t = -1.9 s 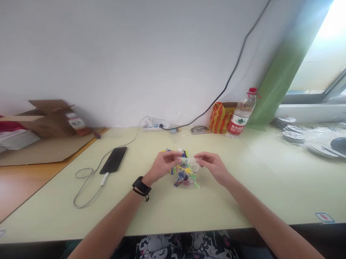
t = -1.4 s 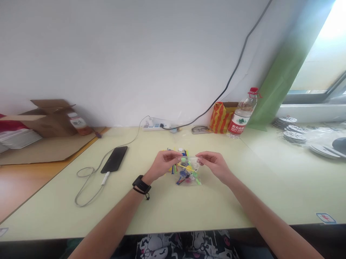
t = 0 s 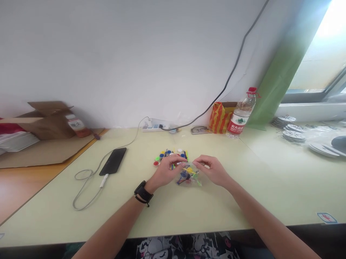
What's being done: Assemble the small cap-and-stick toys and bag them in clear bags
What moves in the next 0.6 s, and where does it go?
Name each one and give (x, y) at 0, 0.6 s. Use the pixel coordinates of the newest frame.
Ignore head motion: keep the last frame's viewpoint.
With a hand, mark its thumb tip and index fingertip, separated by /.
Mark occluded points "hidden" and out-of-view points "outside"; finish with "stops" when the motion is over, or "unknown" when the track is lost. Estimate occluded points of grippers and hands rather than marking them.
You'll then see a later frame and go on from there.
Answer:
clear bag of colorful toys: (189, 174) (192, 189)
left hand: (187, 165)/(189, 162) (191, 174)/(192, 177)
right hand: (194, 164)/(193, 168) (198, 174)/(200, 184)

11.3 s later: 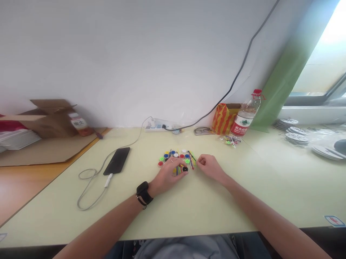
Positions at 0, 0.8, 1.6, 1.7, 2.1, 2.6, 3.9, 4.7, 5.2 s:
black cap: (185, 169) (180, 160) (182, 167) (183, 168) (183, 169) (186, 165) (187, 169) (209, 163) (221, 159)
black stick: (193, 157) (186, 154) (185, 168) (186, 168) (185, 169) (187, 168) (188, 170) (218, 156) (222, 159)
left hand: (186, 172)/(187, 169) (184, 167)/(182, 159) (186, 171)/(184, 167) (187, 172)/(185, 169) (187, 174)/(184, 172) (186, 170)/(185, 165) (188, 174)/(186, 167) (182, 170)/(180, 154) (183, 172)/(187, 164)
right hand: (198, 164)/(199, 166) (194, 164)/(193, 162) (190, 168)/(190, 170) (190, 168)/(190, 170) (190, 169)/(190, 170) (193, 164)/(191, 151) (188, 166)/(192, 174) (219, 160)/(224, 162) (200, 165)/(194, 161)

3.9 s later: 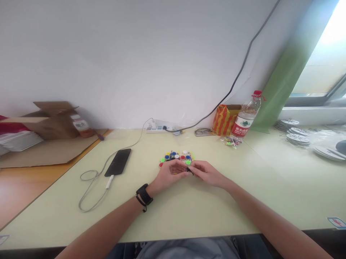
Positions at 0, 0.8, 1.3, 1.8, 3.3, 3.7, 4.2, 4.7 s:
black cap: (188, 170) (211, 164) (222, 160) stops
black stick: (190, 171) (220, 157) (223, 160) stops
yellow stick: hidden (195, 162) (195, 162) (195, 161) (199, 154) (199, 160) (202, 158) (196, 155)
left hand: (189, 175)/(187, 168) (184, 172)/(181, 155) (185, 174)/(188, 165) (184, 173)/(188, 164) (184, 169)/(190, 166) (185, 171)/(189, 168) (186, 171)/(187, 168) (185, 166)/(184, 162)
right hand: (189, 167)/(193, 175) (220, 161)/(225, 164) (201, 166)/(195, 163) (198, 166)/(191, 161) (201, 160)/(196, 154) (199, 162)/(196, 162) (202, 158)/(204, 163) (200, 158)/(193, 157)

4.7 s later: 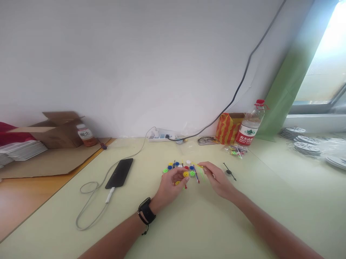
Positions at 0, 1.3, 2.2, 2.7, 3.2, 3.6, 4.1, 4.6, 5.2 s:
yellow cap: (186, 174) (186, 175) (187, 182) (189, 180) (188, 175) (190, 177) (192, 181) hidden hidden
yellow stick: (201, 166) (188, 178) (187, 185) (185, 185) (188, 176) (191, 183) (195, 188) hidden hidden
green cap: (192, 173) (192, 173) (192, 173) (192, 173) (192, 173) (192, 173) (192, 173) (192, 173) (192, 181)
left hand: (190, 179)/(189, 173) (190, 181)/(191, 173) (188, 186)/(189, 185) (189, 181)/(189, 179) (187, 178)/(186, 175) (189, 179)/(188, 176) (193, 185)/(192, 179) (189, 186)/(191, 175) (194, 195)/(199, 180)
right hand: (205, 170)/(198, 168) (198, 180)/(191, 175) (196, 185)/(190, 180) (195, 179)/(191, 181) (196, 177)/(201, 189) (193, 176)/(197, 183) (194, 179)/(198, 187) (216, 166)/(219, 172) (206, 178)/(202, 178)

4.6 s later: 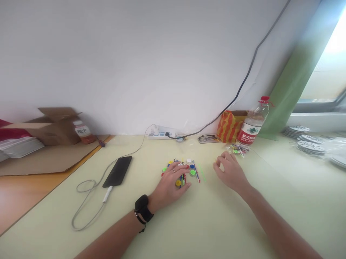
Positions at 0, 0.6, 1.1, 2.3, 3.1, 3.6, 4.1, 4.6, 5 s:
green cap: (193, 173) (193, 180) (193, 186) (188, 175) (190, 179) (190, 181) (192, 176) (191, 177) (193, 178)
green stick: (204, 175) (204, 178) (204, 181) (194, 176) (193, 178) (192, 181) (195, 183) (192, 182) (194, 179)
left hand: (189, 185)/(192, 174) (194, 194)/(200, 179) (192, 190)/(198, 189) (193, 181)/(191, 173) (194, 184)/(193, 179) (194, 187)/(191, 185) (191, 180)/(191, 175) (191, 178)/(189, 174) (192, 182)/(192, 177)
right hand: (217, 165)/(220, 170) (207, 177)/(202, 176) (208, 176)/(204, 181) (201, 174)/(197, 177) (198, 179)/(194, 175) (197, 181)/(194, 178) (201, 175)/(197, 170) (200, 174)/(213, 193) (196, 179)/(200, 188)

